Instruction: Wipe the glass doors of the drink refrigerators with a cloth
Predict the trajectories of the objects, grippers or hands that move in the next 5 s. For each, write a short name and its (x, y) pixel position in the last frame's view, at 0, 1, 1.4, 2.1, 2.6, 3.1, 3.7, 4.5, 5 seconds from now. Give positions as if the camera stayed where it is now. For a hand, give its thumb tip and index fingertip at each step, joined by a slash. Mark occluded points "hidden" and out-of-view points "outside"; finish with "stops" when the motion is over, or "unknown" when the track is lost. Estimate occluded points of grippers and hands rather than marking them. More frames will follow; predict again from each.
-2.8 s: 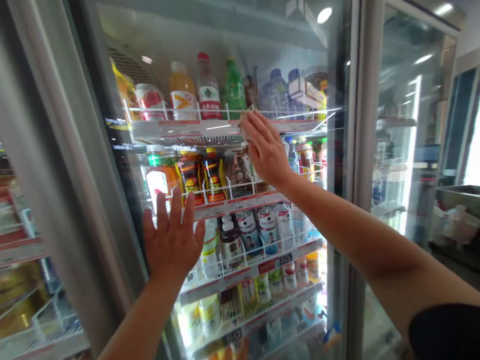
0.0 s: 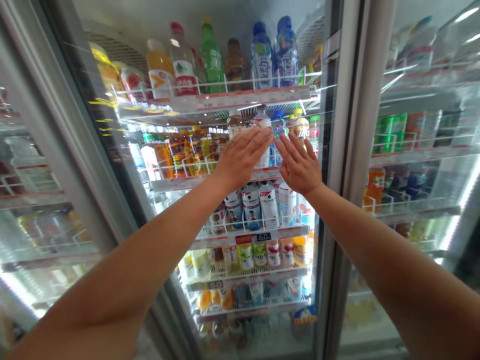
crumpled beige cloth: (253, 133) (207, 109) (233, 124) (221, 164) (195, 173) (153, 165) (232, 162) (273, 162) (272, 150)
left hand: (248, 143)/(265, 125) (214, 136)/(224, 116) (227, 141)/(239, 121) (206, 174)/(219, 159) (191, 187)/(201, 168) (169, 189)/(166, 166) (219, 170)/(236, 156) (264, 171)/(277, 159) (200, 171)/(190, 146)

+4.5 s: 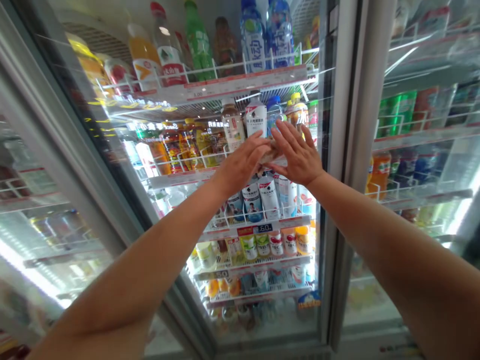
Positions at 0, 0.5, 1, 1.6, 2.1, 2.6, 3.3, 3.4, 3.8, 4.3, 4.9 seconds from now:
crumpled beige cloth: (269, 151) (268, 138) (279, 129) (252, 122) (228, 131) (209, 118) (211, 101) (212, 95) (199, 107) (203, 122) (251, 120)
left hand: (259, 161)/(272, 148) (193, 164)/(180, 138) (187, 167)/(174, 141) stops
right hand: (269, 164)/(270, 130) (280, 154)/(276, 137) (280, 156)/(273, 136) (260, 138)/(247, 121) (239, 141)/(223, 130) (218, 137)/(205, 131) (217, 118)/(207, 116) (220, 113)/(201, 106) (210, 120)/(193, 113) (223, 123)/(198, 111) (266, 129)/(245, 116)

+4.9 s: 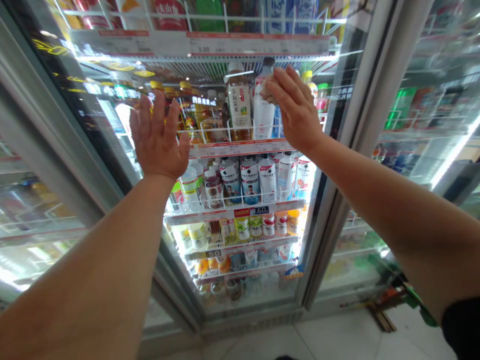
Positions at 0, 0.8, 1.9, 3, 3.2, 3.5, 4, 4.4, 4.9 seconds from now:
crumpled beige cloth: (270, 90) (297, 101) (246, 84) (204, 97) (192, 111) (205, 132) (208, 133) (222, 136) (228, 130)
left hand: (187, 140)/(176, 104) (187, 140)/(175, 104) (187, 139)/(176, 104) (188, 136)/(166, 101) (188, 139)/(175, 108) (188, 141)/(189, 115) (188, 142)/(189, 116) (202, 144)/(209, 121) (218, 135)/(214, 123)
right hand: (284, 103)/(263, 84) (300, 120)/(286, 98) (261, 101)/(236, 80) (222, 108)/(193, 88) (209, 123)/(180, 111) (245, 142)/(218, 124) (278, 149)/(267, 126) stops

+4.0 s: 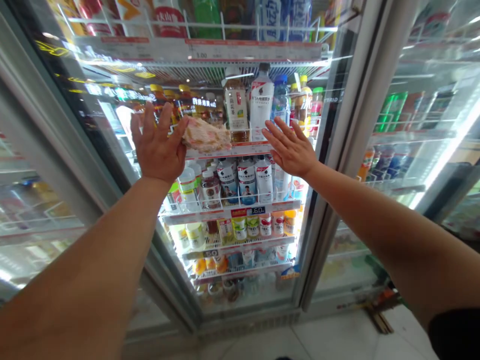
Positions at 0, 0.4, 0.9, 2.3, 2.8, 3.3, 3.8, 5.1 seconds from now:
crumpled beige cloth: (205, 136) (218, 139) (224, 133) (210, 103) (211, 119) (232, 135) (224, 114) (256, 110)
left hand: (185, 145)/(186, 120) (198, 147)/(205, 125) (214, 138)/(210, 127) (218, 137)/(226, 115) (210, 141)/(219, 119) (222, 148)/(241, 135) (219, 138)/(232, 118) (245, 120)/(258, 106)
right hand: (273, 151)/(261, 129) (273, 152)/(261, 130) (273, 152)/(261, 130) (275, 151)/(262, 130) (274, 150)/(264, 129) (275, 151)/(262, 129) (275, 151)/(263, 129) (279, 146)/(275, 119)

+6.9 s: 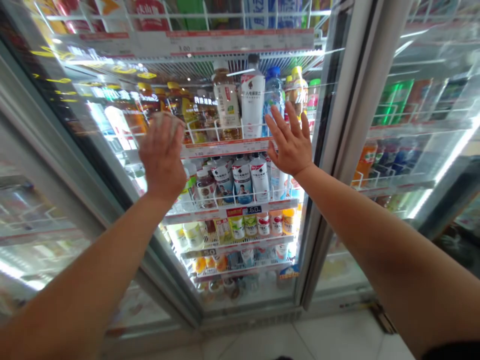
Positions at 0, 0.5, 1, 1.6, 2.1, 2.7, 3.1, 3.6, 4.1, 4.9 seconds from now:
crumpled beige cloth: (167, 125) (204, 160) (225, 171) (198, 107) (195, 90) (217, 103) (153, 75) (169, 130) (192, 182) (162, 187)
left hand: (178, 152)/(185, 130) (192, 174)/(208, 162) (207, 178)/(230, 174) (199, 138)/(215, 121) (204, 125)/(218, 105) (207, 124)/(220, 103) (173, 113)/(174, 81) (178, 156)/(188, 135) (185, 194)/(195, 180) (169, 208)/(178, 193)

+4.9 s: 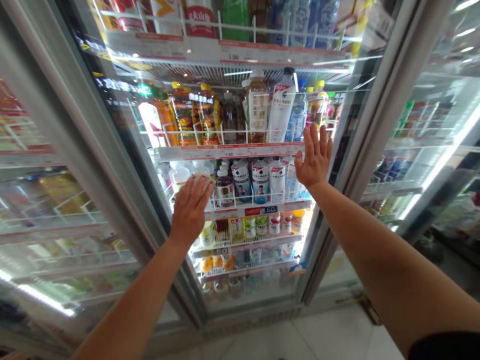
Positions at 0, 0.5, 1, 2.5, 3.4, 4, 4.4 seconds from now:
crumpled beige cloth: (201, 183) (237, 180) (260, 184) (233, 138) (188, 143) (183, 102) (225, 103)
left hand: (204, 204)/(218, 190) (230, 197)/(248, 186) (247, 193)/(265, 183) (233, 164)/(251, 151) (191, 163)/(202, 146) (195, 132)/(201, 111) (230, 130)/(240, 114)

